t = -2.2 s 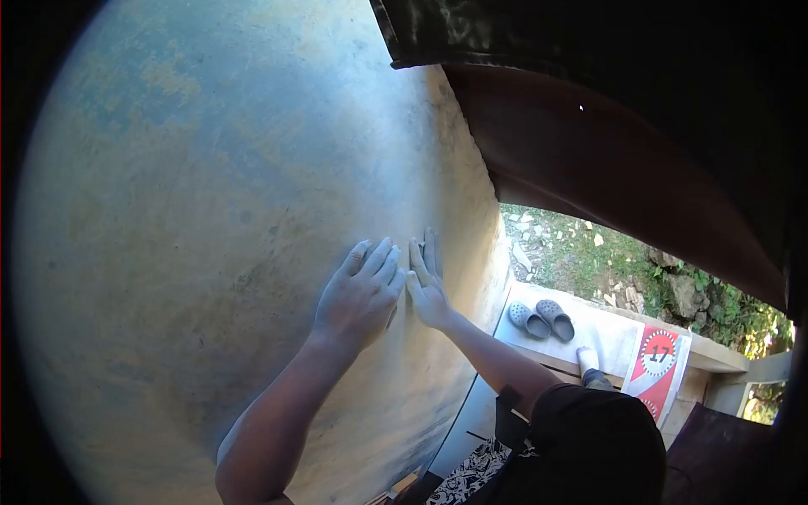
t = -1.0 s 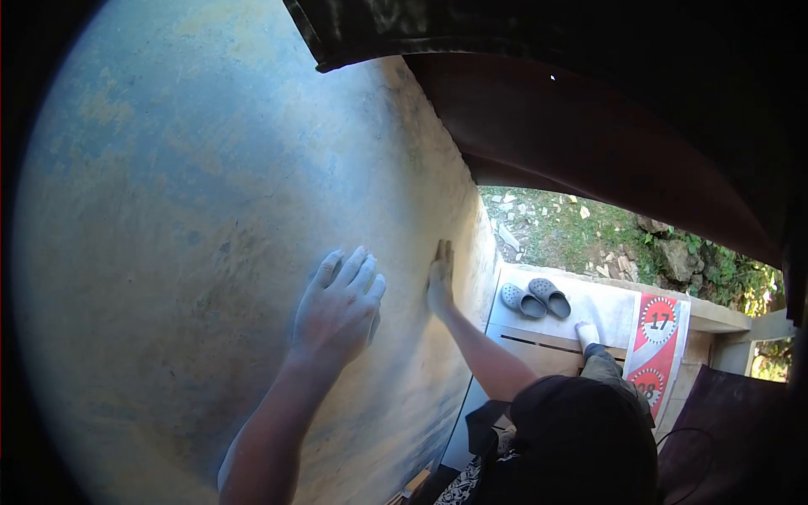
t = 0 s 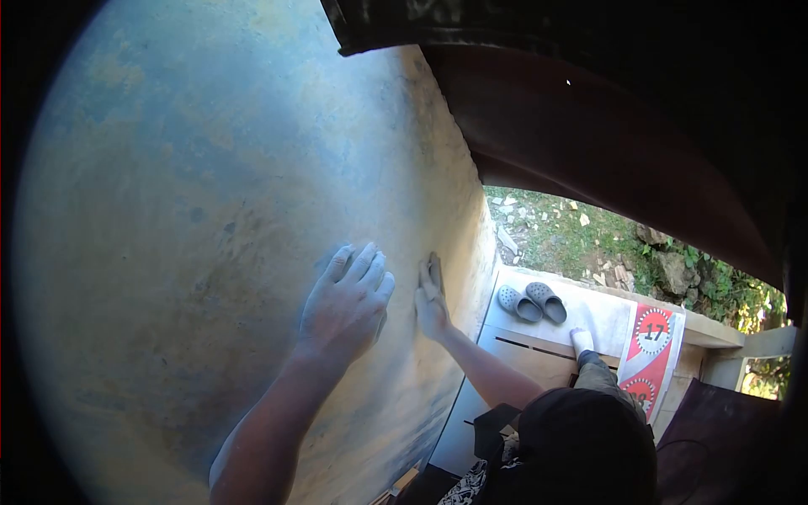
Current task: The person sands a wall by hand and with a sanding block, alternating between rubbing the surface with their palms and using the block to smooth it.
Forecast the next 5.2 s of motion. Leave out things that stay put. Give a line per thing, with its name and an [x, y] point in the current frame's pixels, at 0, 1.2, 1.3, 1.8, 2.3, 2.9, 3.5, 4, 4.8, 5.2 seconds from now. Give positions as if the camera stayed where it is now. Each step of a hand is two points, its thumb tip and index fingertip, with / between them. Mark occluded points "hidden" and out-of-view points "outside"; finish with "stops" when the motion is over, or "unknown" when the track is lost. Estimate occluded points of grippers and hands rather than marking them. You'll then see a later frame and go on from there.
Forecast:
small folded piece of gray sandpaper: [428, 271] [439, 305] [430, 320] [434, 326] [434, 320] [448, 313] [461, 298] [454, 297] [435, 313] [441, 303]
left hand: [383, 299]/[383, 277] [407, 322]/[409, 304] [411, 332]/[412, 314] [420, 342]/[422, 324] [418, 353]/[421, 333] [427, 335]/[427, 319] [429, 334]/[428, 321] [428, 339]/[429, 325] [415, 359]/[417, 341] [415, 360]/[416, 343]
right hand: [418, 286]/[422, 258] [433, 307]/[442, 287] [422, 329]/[430, 306] [423, 334]/[428, 314] [428, 330]/[435, 309] [439, 320]/[448, 301] [450, 304]/[455, 288] [446, 305]/[446, 288] [434, 323]/[434, 303] [430, 315]/[433, 293]

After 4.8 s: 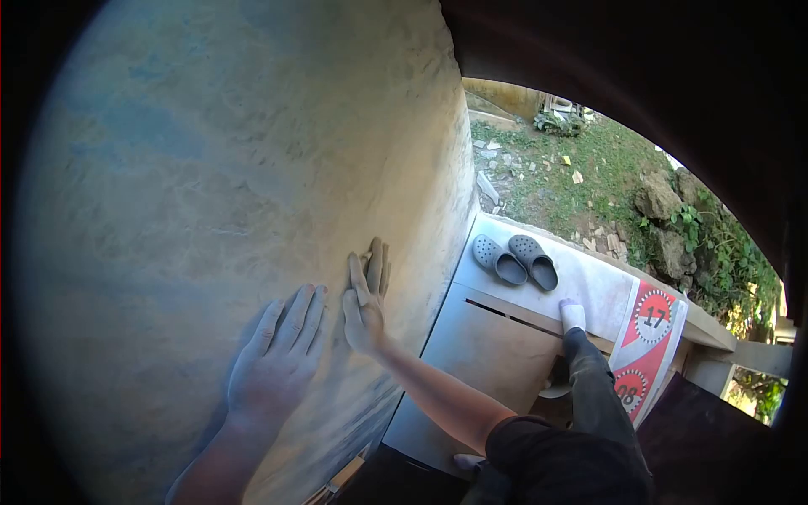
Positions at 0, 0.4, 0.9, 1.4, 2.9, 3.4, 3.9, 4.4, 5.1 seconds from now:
small folded piece of gray sandpaper: [366, 265] [377, 247] [338, 322] [333, 333] [342, 327] [341, 321] [355, 312] [371, 295] [326, 336]
left hand: [314, 349]/[320, 315] [316, 350]/[320, 318] [282, 426]/[281, 399] [286, 421]/[283, 391] [297, 423]/[295, 398] [298, 425]/[296, 401] [300, 422]/[299, 397] [304, 424]/[304, 399] [280, 424]/[275, 393]
right hand: [364, 282]/[365, 247] [356, 268]/[364, 230] [319, 341]/[324, 304] [317, 353]/[320, 317] [338, 340]/[347, 304] [322, 339]/[332, 302] [336, 329]/[347, 294] [353, 304]/[364, 273] [307, 353]/[313, 318]

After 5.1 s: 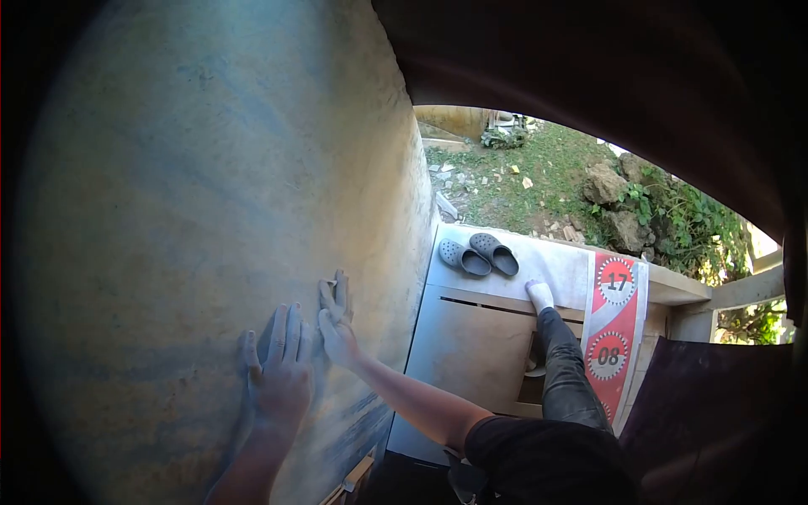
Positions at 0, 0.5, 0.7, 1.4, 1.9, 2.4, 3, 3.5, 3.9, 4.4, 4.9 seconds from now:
small folded piece of gray sandpaper: [333, 290] [325, 289] [364, 245] [304, 245] [317, 244] [284, 303] [302, 345] [303, 357] [312, 248] [225, 239] [215, 262]
left hand: [301, 360]/[299, 325] [226, 355]/[232, 312] [232, 352]/[232, 311] [246, 346]/[243, 307] [240, 340]/[237, 304] [251, 330]/[256, 304] [284, 370]/[287, 373] [310, 371]/[267, 333] [140, 361]/[139, 316] [157, 347]/[152, 303] [158, 358]/[151, 322]
right hand: [318, 307]/[322, 277] [305, 300]/[317, 270] [354, 238]/[369, 227] [290, 254]/[312, 224] [321, 234]/[318, 230] [282, 274]/[287, 299] [298, 336]/[316, 340] [304, 323]/[297, 343] [333, 224]/[305, 220] [207, 251]/[228, 189] [201, 289]/[204, 227]

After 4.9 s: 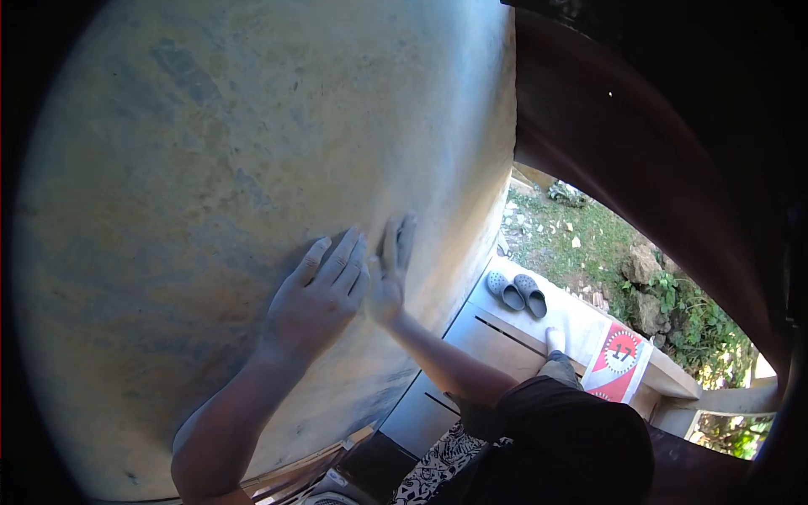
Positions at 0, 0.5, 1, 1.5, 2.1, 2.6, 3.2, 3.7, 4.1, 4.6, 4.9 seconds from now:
small folded piece of gray sandpaper: [391, 244] [405, 269] [404, 285] [403, 295] [406, 302] [410, 294] [425, 287] [423, 284] [409, 294] [398, 298] [439, 275]
left hand: [347, 292]/[352, 268] [360, 307]/[363, 289] [366, 314]/[369, 298] [371, 321]/[374, 305] [376, 324]/[382, 306] [379, 323]/[382, 306] [374, 327]/[383, 304] [376, 325]/[387, 299] stops
right hand: [372, 256]/[390, 220] [401, 277]/[415, 253] [389, 297]/[402, 271] [389, 305]/[401, 279] [391, 309]/[401, 284] [395, 304]/[405, 281] [407, 291]/[418, 271] [408, 287]/[421, 267] [397, 298]/[416, 275] [379, 313]/[395, 284] [431, 271]/[442, 260]

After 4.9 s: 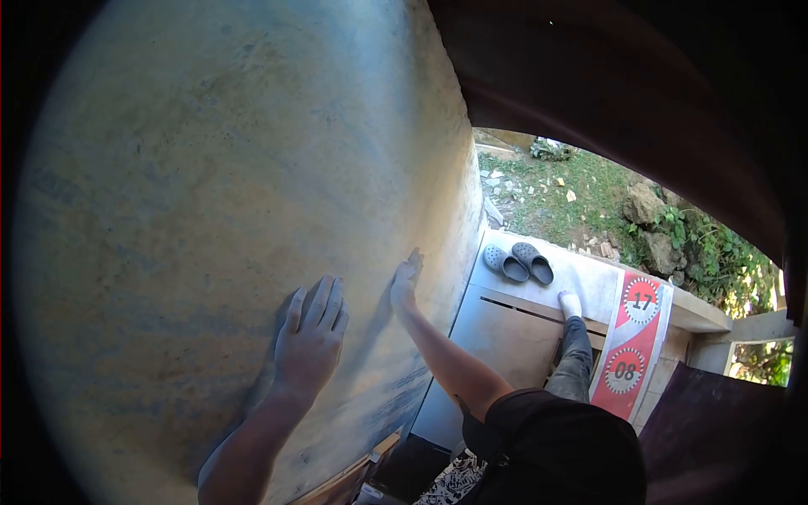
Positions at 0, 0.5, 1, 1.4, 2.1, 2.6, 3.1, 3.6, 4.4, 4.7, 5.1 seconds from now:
small folded piece of gray sandpaper: [413, 263] [410, 259] [414, 254] [391, 242] [401, 196] [376, 123] [391, 131] [382, 126] [318, 120] [354, 177] [238, 201]
left hand: [333, 332]/[337, 301] [322, 318]/[326, 287] [300, 306]/[300, 262] [293, 307]/[289, 260] [287, 302]/[280, 263] [295, 304]/[259, 270] [253, 299]/[173, 292] [227, 253]/[176, 245] [239, 254]/[199, 236] [246, 284]/[172, 278] [280, 305]/[186, 273]
right hand: [402, 261]/[414, 247] [402, 255]/[417, 246] [404, 247]/[419, 238] [387, 245]/[396, 216] [384, 186]/[404, 170] [345, 141]/[363, 103] [358, 130]/[375, 101] [363, 135]/[371, 99] [301, 128]/[310, 79] [327, 191]/[324, 153] [228, 226]/[221, 147]

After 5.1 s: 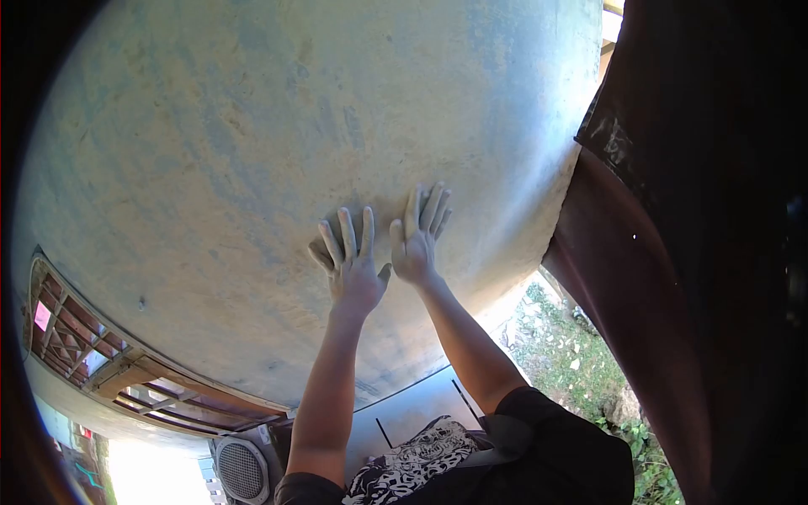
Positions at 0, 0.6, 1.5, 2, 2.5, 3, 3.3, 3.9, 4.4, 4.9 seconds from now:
small folded piece of gray sandpaper: [418, 212] [381, 202] [463, 125] [442, 102] [401, 159] [362, 189] [394, 52] [400, 78] [370, 177] [309, 86]
left hand: [384, 268]/[362, 213] [347, 266]/[308, 208] unknown
right hand: [402, 216]/[431, 184] [363, 211]/[367, 172] [437, 115]/[468, 86] [416, 101]/[430, 67] [385, 168]/[372, 146] [350, 204]/[316, 183] [374, 64]/[358, 26] [376, 90]/[352, 61] [369, 194]/[333, 190] [286, 95]/[255, 62]

